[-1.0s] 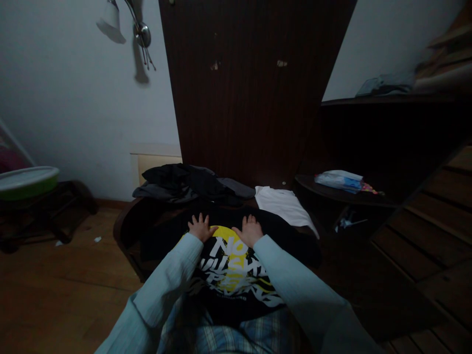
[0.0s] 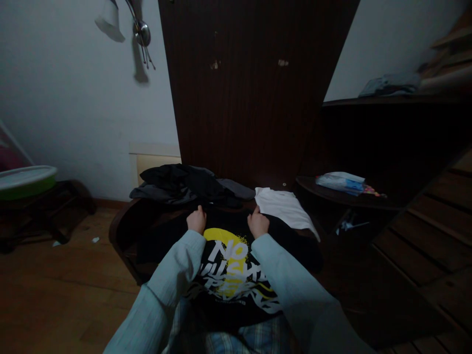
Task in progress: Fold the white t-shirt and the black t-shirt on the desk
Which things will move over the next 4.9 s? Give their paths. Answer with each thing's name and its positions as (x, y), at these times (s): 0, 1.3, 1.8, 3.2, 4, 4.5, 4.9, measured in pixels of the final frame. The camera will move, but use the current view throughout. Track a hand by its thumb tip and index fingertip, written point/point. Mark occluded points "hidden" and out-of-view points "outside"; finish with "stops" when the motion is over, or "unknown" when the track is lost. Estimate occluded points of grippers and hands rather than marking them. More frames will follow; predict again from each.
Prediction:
black t-shirt with yellow and white print: (229, 259) (230, 249) (231, 249) (229, 258) stops
left hand: (203, 213)/(201, 211) (213, 209)/(207, 195) (207, 212)/(208, 211) (174, 264)/(164, 266) (169, 257)/(164, 261) (169, 275)/(166, 270) (162, 262)/(160, 261)
right hand: (252, 215)/(258, 208) (241, 209)/(253, 196) (244, 216)/(244, 207) (295, 273)/(299, 275) (305, 252)/(303, 254) (305, 253)/(305, 254) (308, 250)/(307, 251)

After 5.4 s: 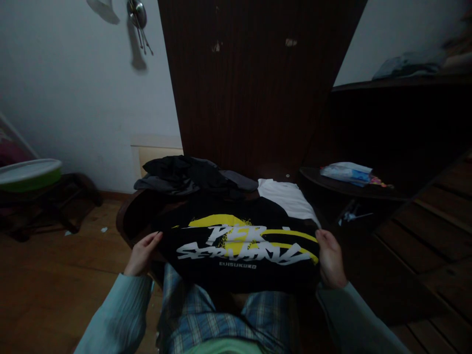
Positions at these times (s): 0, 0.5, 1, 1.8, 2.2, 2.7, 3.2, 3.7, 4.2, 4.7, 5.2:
black t-shirt with yellow and white print: (235, 241) (234, 245) (233, 247) (233, 253) (233, 254) (232, 255) (233, 253) (234, 249) (242, 238) (238, 251) (237, 249)
left hand: (165, 234)/(164, 235) (157, 237)/(155, 238) (162, 238)/(160, 239) (174, 243)/(169, 241) (170, 237)/(165, 233) (171, 231)/(171, 228) (199, 201)/(196, 198) (190, 194)/(188, 194) (213, 208)/(212, 199) (219, 220)/(217, 223) (223, 210)/(220, 200)
right hand: (315, 230)/(314, 233) (317, 241)/(316, 243) (311, 246)/(317, 249) (298, 259)/(299, 245) (300, 247)/(299, 236) (306, 245)/(308, 232) (272, 207)/(276, 206) (286, 199)/(285, 197) (261, 202)/(264, 193) (243, 225)/(246, 228) (238, 211)/(246, 196)

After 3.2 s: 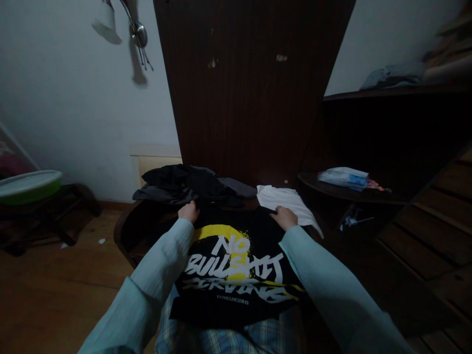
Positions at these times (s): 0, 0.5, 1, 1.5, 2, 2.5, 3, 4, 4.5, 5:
black t-shirt with yellow and white print: (233, 264) (233, 260) (241, 248) (238, 261) (237, 259) (236, 261) stops
left hand: (198, 210)/(194, 207) (189, 203)/(186, 202) (211, 217)/(211, 207) (218, 229)/(215, 232) (221, 219)/(218, 208) (224, 227)/(226, 221) (215, 230)/(219, 225) (226, 233)/(222, 220) (199, 225)/(195, 216) (171, 228)/(170, 223)
right hand: (271, 214)/(275, 213) (284, 206)/(283, 204) (260, 209)/(263, 200) (242, 233)/(245, 237) (237, 219)/(244, 204) (240, 228)/(239, 223) (247, 223)/(245, 216) (228, 228)/(224, 222) unknown

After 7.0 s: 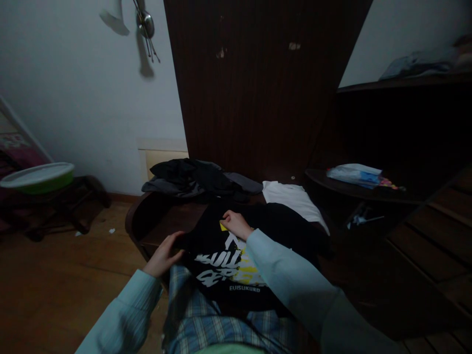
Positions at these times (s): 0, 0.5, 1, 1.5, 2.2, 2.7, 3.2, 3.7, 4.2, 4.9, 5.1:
left hand: (181, 250)/(185, 235) (176, 252)/(179, 250) (179, 250)/(179, 250) (191, 245)/(199, 235) (194, 246)/(200, 237) (186, 255)/(202, 241) (186, 263)/(207, 244) (199, 257)/(209, 244) (199, 255)/(208, 244) (206, 266)/(201, 262) (199, 266)/(199, 260)
right hand: (222, 222)/(223, 219) (216, 223)/(221, 227) (220, 220)/(224, 221) (219, 218)/(218, 224) (221, 213)/(218, 218) (219, 218)/(217, 213) (216, 221)/(216, 210) (225, 220)/(225, 215) (223, 232)/(222, 225) (227, 230)/(224, 227) (226, 232)/(222, 231)

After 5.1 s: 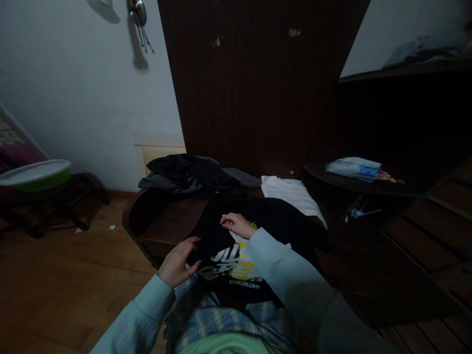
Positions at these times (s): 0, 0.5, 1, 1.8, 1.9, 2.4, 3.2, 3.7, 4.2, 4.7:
black t-shirt with yellow and white print: (240, 251) (240, 251) (240, 253) (241, 251) (239, 250) (228, 247) (231, 246) (230, 247) (227, 249) (225, 250)
left hand: (198, 261)/(197, 255) (191, 262)/(192, 261) (190, 259)/(188, 264) (224, 223)/(218, 210) (222, 223)/(216, 210) (204, 223)/(199, 211) (271, 217)/(272, 209) (265, 216)/(268, 212) (258, 213)/(260, 207) (237, 193)/(246, 198)
right hand: (224, 227)/(220, 226) (231, 244)/(226, 243) (236, 242)/(231, 243) (240, 228)/(236, 220) (256, 214)/(253, 209) (290, 213)/(293, 215) (289, 226)/(292, 227) (296, 227)/(296, 220) (290, 220)/(292, 219) (245, 228)/(242, 220)

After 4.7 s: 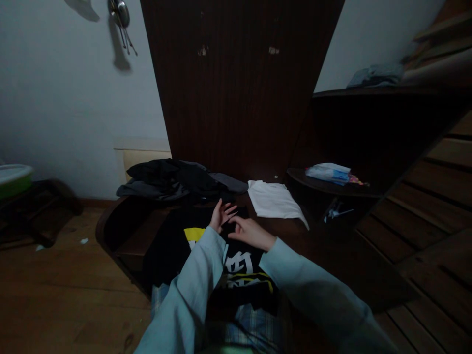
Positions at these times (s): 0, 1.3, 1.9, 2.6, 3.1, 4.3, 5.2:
left hand: (224, 199)/(234, 204) (237, 218)/(242, 209) (236, 217)/(243, 210) (232, 219)/(240, 212) (234, 220)/(242, 213) (232, 211)/(240, 210) (227, 231)/(226, 225)
right hand: (233, 234)/(230, 227) (264, 256)/(263, 259) (265, 256)/(265, 259) (266, 259)/(263, 256) (266, 260)/(262, 259) (257, 252)/(254, 257) (239, 224)/(236, 216)

